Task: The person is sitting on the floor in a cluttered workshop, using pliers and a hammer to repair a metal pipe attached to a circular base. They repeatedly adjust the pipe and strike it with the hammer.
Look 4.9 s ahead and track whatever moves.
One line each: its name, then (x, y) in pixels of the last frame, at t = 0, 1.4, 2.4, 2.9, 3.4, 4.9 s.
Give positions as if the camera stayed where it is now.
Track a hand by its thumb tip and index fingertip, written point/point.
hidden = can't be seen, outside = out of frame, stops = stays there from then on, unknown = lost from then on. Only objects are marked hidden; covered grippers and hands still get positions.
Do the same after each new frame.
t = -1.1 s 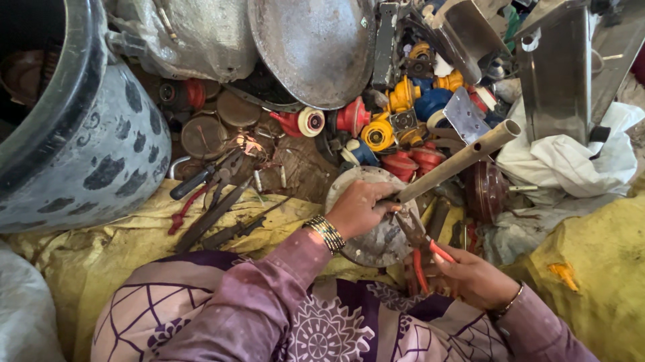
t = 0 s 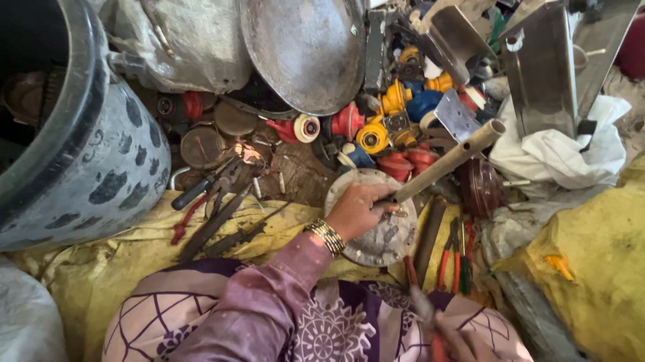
red-handled pliers: (431, 327) (390, 297) stops
right hand: (439, 333)/(446, 299) (394, 215)/(400, 209) (393, 222)/(406, 203) (393, 214)/(407, 204) (393, 219)/(402, 210) (402, 223)/(414, 225)

